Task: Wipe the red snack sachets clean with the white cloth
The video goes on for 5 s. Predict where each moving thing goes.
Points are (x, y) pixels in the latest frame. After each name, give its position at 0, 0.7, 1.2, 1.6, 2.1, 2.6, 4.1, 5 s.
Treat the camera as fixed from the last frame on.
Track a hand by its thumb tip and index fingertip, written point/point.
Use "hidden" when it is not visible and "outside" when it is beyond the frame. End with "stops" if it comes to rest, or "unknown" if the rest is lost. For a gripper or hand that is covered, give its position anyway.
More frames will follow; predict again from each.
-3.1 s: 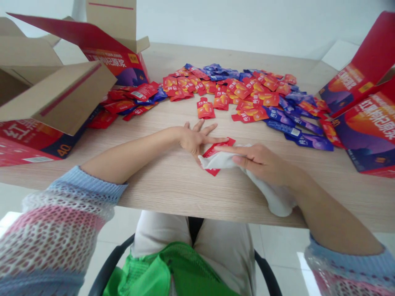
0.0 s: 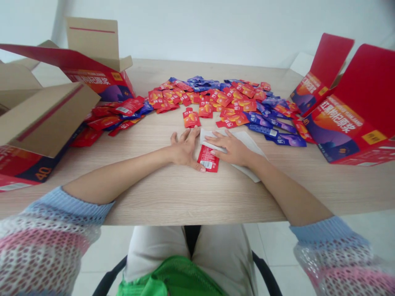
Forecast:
white cloth: (238, 150) (236, 158) (240, 153) (243, 156) (239, 155) (246, 151) (252, 150) (227, 162)
red snack sachet: (209, 156) (213, 164) (213, 159) (210, 162) (211, 167) (213, 157) hidden (212, 162)
left hand: (203, 170)/(199, 127) (205, 172)/(205, 134) stops
right hand: (212, 153)/(203, 143) (208, 166)/(197, 157) (213, 154)/(204, 142) (211, 164)/(206, 142) (209, 181)/(197, 159) (219, 148)/(211, 140) (229, 134)/(239, 128) (218, 149)/(217, 134)

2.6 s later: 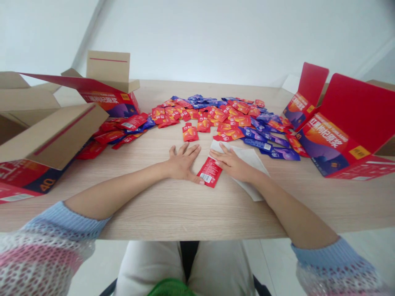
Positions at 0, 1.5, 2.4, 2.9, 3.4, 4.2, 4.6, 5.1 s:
white cloth: (243, 164) (249, 164) (223, 175) (233, 168) (236, 163) (229, 160) (226, 175) (218, 184)
red snack sachet: (211, 170) hidden (210, 175) (211, 172) (210, 170) (209, 167) (205, 162) hidden
right hand: (217, 161)/(209, 154) (226, 148)/(235, 143) (214, 162)/(213, 149) (235, 152)/(242, 148) (239, 158)/(249, 150) (227, 157)/(223, 153) (230, 151)/(229, 148) (215, 170)/(214, 157)

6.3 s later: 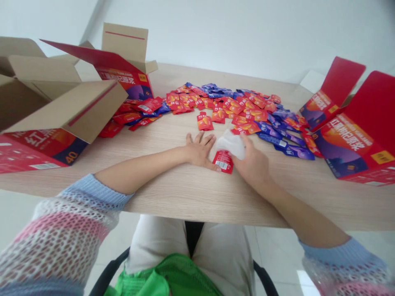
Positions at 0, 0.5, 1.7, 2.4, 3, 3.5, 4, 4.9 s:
white cloth: (231, 145) (225, 151) (222, 159) (239, 141) (235, 145) (241, 140) (225, 159) (222, 170)
left hand: (221, 170)/(217, 139) (219, 170)/(217, 138) (214, 169)/(217, 138) (221, 171)/(216, 138) (222, 172)/(215, 138) (218, 171)/(221, 139) (212, 170)/(225, 146) (213, 164)/(221, 147)
right hand: (235, 151)/(243, 134) (222, 158)/(225, 152) (227, 167)/(221, 163) (236, 147)/(240, 155) (233, 149)/(240, 150) (242, 145)/(249, 145) (225, 167)/(227, 168) (229, 175)/(227, 176)

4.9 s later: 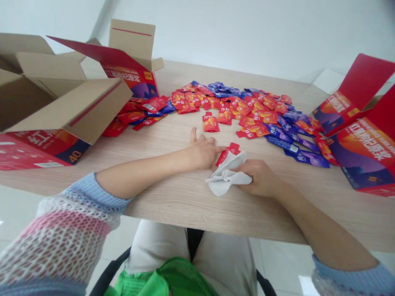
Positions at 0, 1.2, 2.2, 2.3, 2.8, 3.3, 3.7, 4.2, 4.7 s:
white cloth: (227, 174) (226, 169) (236, 154) (229, 167) (240, 149) (237, 161) (224, 167) (240, 149) (226, 170)
right hand: (234, 181)/(233, 181) (229, 177)/(236, 178) (244, 160)/(243, 154) (237, 173)/(231, 163) (240, 154)/(246, 154) (242, 166)/(239, 161) (228, 176)/(235, 179) (240, 154)/(248, 160) (232, 180)/(225, 172)

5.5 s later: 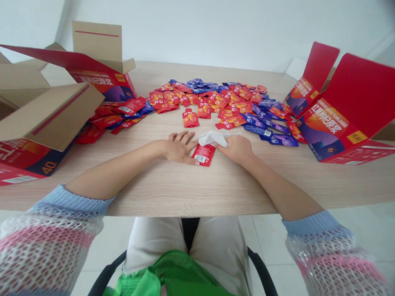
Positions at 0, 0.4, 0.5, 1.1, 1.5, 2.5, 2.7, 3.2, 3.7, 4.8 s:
white cloth: (213, 139) (221, 135) (208, 156) (218, 138) (214, 154) (226, 130) (228, 131) (226, 128) (194, 166) (218, 134)
red snack sachet: (204, 152) (204, 151) (203, 144) (203, 151) (204, 146) (195, 154) (196, 153) (196, 144) hidden (196, 142)
left hand: (200, 165)/(201, 141) (201, 164)/(201, 139) (199, 162)/(200, 139) (195, 162)/(203, 141) (194, 163)/(204, 142) (182, 159)/(199, 144) (190, 168)/(200, 144) (192, 141)/(198, 142) unknown
right hand: (215, 144)/(223, 145) (222, 142)/(229, 148) (213, 161)/(213, 158) (219, 145)/(226, 146) (219, 155)/(219, 153) (227, 137)/(234, 135) (229, 136)/(235, 135) (225, 134)/(229, 129) (198, 174)/(190, 165) (222, 138)/(226, 141)

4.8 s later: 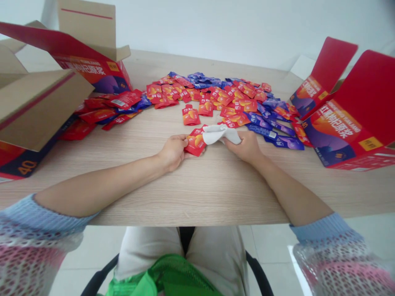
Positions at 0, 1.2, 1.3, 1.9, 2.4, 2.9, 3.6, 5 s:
white cloth: (220, 134) (231, 141) (229, 139) (222, 139) (214, 144) (220, 142) (225, 136) (224, 138)
left hand: (191, 143)/(200, 138) (195, 145)/(205, 139) (195, 145)/(205, 138) (193, 146)/(203, 136) (196, 148)/(204, 141) stops
right hand: (225, 139)/(228, 142) (212, 145)/(211, 133) (209, 148)/(206, 133) (209, 152)/(201, 136) (203, 159)/(193, 147) (204, 159)/(200, 138) (208, 150)/(206, 131) (208, 147)/(204, 133)

